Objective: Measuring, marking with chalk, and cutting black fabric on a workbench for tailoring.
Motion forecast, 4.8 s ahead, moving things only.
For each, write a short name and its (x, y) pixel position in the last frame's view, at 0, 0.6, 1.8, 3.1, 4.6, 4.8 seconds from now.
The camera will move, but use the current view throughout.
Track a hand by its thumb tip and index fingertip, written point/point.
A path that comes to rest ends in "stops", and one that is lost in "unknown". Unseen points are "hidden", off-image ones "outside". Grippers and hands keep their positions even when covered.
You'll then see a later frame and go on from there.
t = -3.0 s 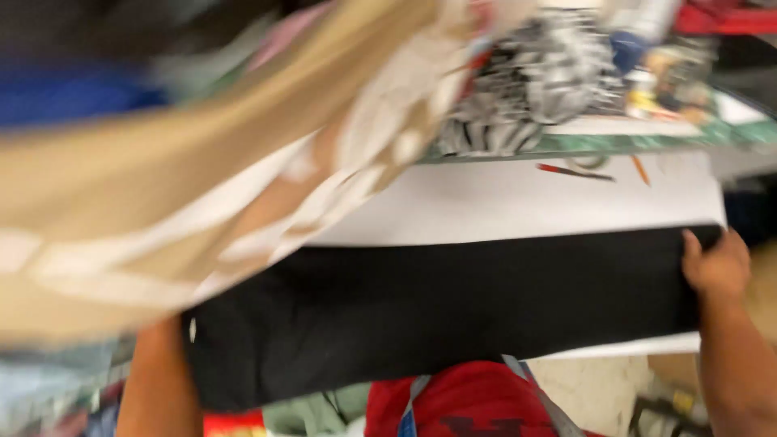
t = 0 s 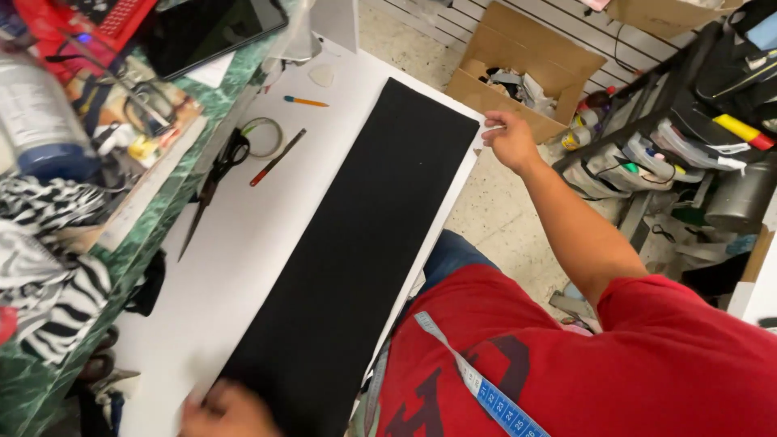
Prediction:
black trousers: (303, 334) (292, 377) (307, 359) (296, 374) (304, 362) (304, 362)
left hand: (212, 396)/(192, 395) (455, 179)/(453, 167) (470, 153)/(469, 133) (373, 111)/(371, 113) (411, 119)/(397, 105) (463, 134)/(434, 115)
right hand: (496, 137)/(485, 117) (484, 136)/(479, 131) (391, 89)/(386, 84) (405, 69)/(380, 84) (432, 120)/(415, 115) (421, 117)/(397, 109)

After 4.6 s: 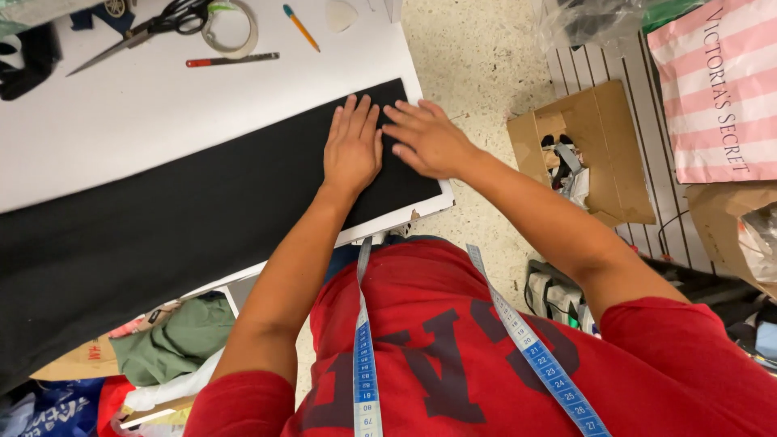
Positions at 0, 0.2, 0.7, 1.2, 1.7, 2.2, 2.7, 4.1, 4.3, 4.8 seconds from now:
white tailor's chalk: (340, 15) (340, 15) (340, 15) (340, 15) (340, 15) (355, 45) (479, 100) (464, 84) (464, 83) (370, 84)
blue and white measuring tape: (532, 350) (532, 350) (532, 350) (335, 388) (259, 279) (430, 281) (479, 204) (488, 198) stops
left hand: (377, 130)/(375, 105) (408, 186)/(393, 147) (422, 223)/(435, 199) (326, 290)/(318, 300) (149, 346)/(152, 314) (388, 194)/(402, 180) (358, 127)/(350, 115) (430, 107)/(397, 82) (430, 106)/(397, 82) (445, 109)/(399, 81)
right hand: (393, 148)/(385, 129) (387, 136)/(370, 109) (384, 145)/(372, 106) (278, 409)/(292, 400) (329, 104)/(322, 111) (348, 42)/(347, 13) (423, 99)/(437, 114) (417, 75)/(428, 87) (416, 76)/(426, 85) (376, 81)/(366, 84)

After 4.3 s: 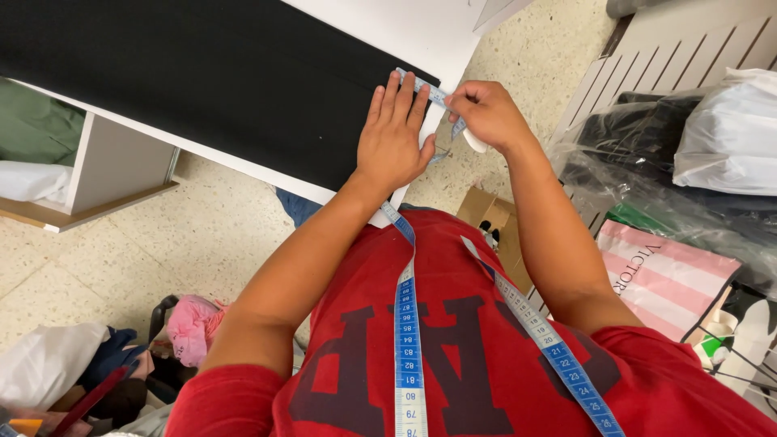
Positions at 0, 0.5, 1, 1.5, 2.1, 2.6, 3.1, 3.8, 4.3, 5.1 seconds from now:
white tailor's chalk: (476, 142) (403, 65) (393, 72) (396, 76) (399, 72) (430, 138) (460, 201) (422, 222) (421, 229) (436, 202)
blue and white measuring tape: (409, 249) (412, 251) (414, 249) (413, 249) (407, 249) (410, 244) (391, 250) (360, 300) (373, 312) (379, 307)
left hand: (434, 132)/(427, 86) (443, 146)/(429, 86) (442, 149)/(430, 84) (442, 157)/(432, 83) (440, 156)/(431, 83) (433, 154)/(427, 85) (368, 208)/(375, 197) (376, 220)/(380, 201) (377, 226)/(382, 203) (392, 235)/(385, 203)
right hand: (446, 97)/(447, 113) (412, 67)/(401, 60) (400, 57)/(389, 69) (422, 53)/(393, 74) (427, 60)/(396, 70) (446, 96)/(464, 93) (437, 180)/(440, 194) (400, 205)/(404, 214) (400, 213)/(404, 222) (421, 179)/(425, 188)

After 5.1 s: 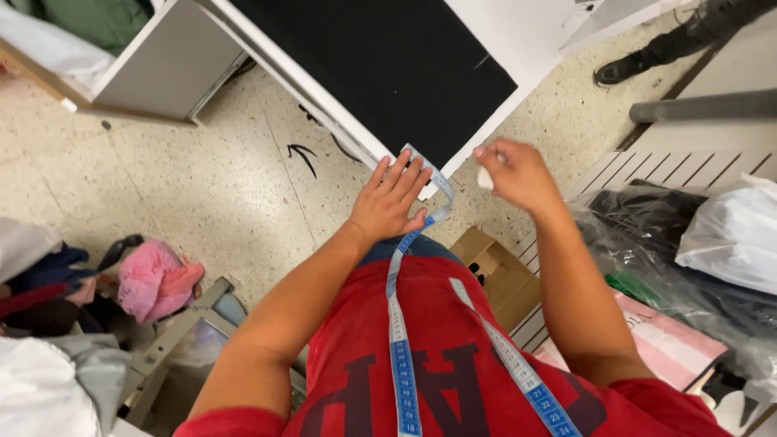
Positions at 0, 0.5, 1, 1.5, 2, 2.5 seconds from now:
blue and white measuring tape: (395, 267) (395, 280) (398, 281) (400, 282) (401, 287) (384, 267)
left hand: (424, 206)/(432, 168) (413, 199)/(437, 170) (410, 194)/(438, 167) (407, 195)/(438, 166) (413, 196)/(441, 165) (414, 207)/(441, 182)
right hand: (479, 153)/(477, 165) (418, 142)/(401, 151) (416, 146)/(404, 154) (423, 138)/(408, 149) (426, 139)/(408, 152) (433, 209)/(444, 218)

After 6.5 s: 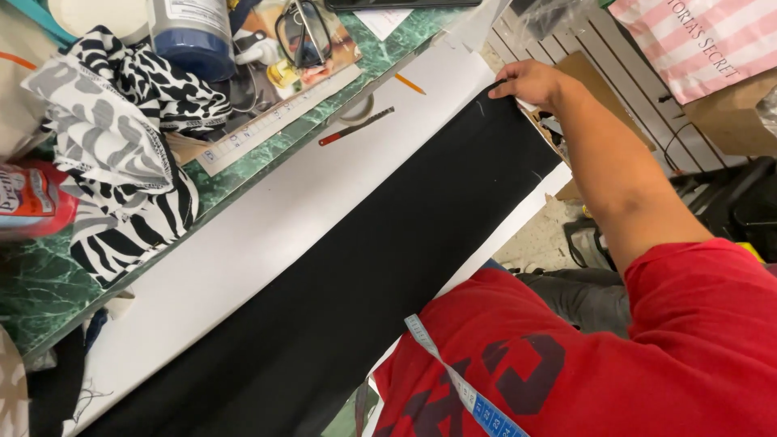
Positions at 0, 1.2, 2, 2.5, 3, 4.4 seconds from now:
black trousers: (291, 340) (300, 332) (312, 314) (286, 317) (286, 349) (286, 349)
white tailor's chalk: (527, 106) (531, 113) hidden hidden (569, 183) outside
blue and white measuring tape: (476, 403) (476, 403) (476, 403) (476, 403) (476, 403) outside
left hand: (90, 389)/(69, 393) (481, 122)/(452, 104) (487, 111)/(485, 89) (530, 214)/(538, 197) (479, 290)/(485, 265) outside
right hand: (491, 94)/(497, 91) (497, 97)/(507, 92) (558, 171)/(559, 149) (559, 179)/(550, 167) (545, 159)/(531, 162) (340, 143)/(338, 138)

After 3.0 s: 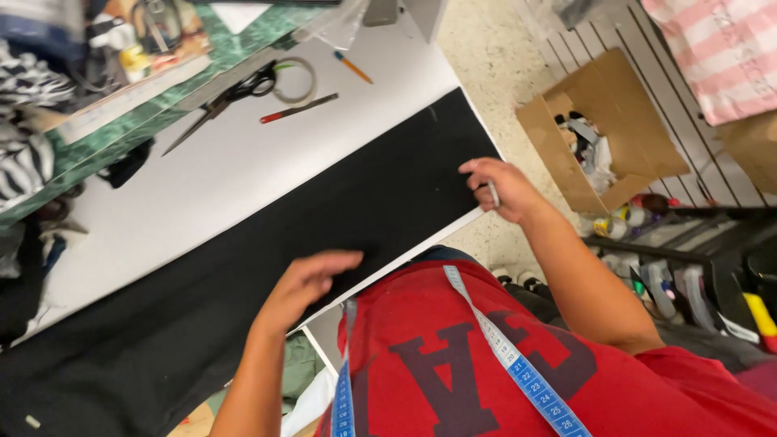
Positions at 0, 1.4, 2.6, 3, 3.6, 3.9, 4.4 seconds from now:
white tailor's chalk: (494, 194) (292, 426) outside outside hidden hidden hidden
blue and white measuring tape: (516, 364) outside (350, 414) (592, 366) stops
clear plastic ruler: (134, 98) hidden hidden hidden (411, 174) (455, 167) (474, 166)
left hand: (331, 282)/(356, 260) (293, 421)/(291, 410) (359, 401)/(356, 395) outside (388, 195)/(385, 164) (444, 163)/(425, 134) (443, 157)/(424, 127)
right hand: (471, 165)/(462, 166) (274, 120)/(274, 115) unknown

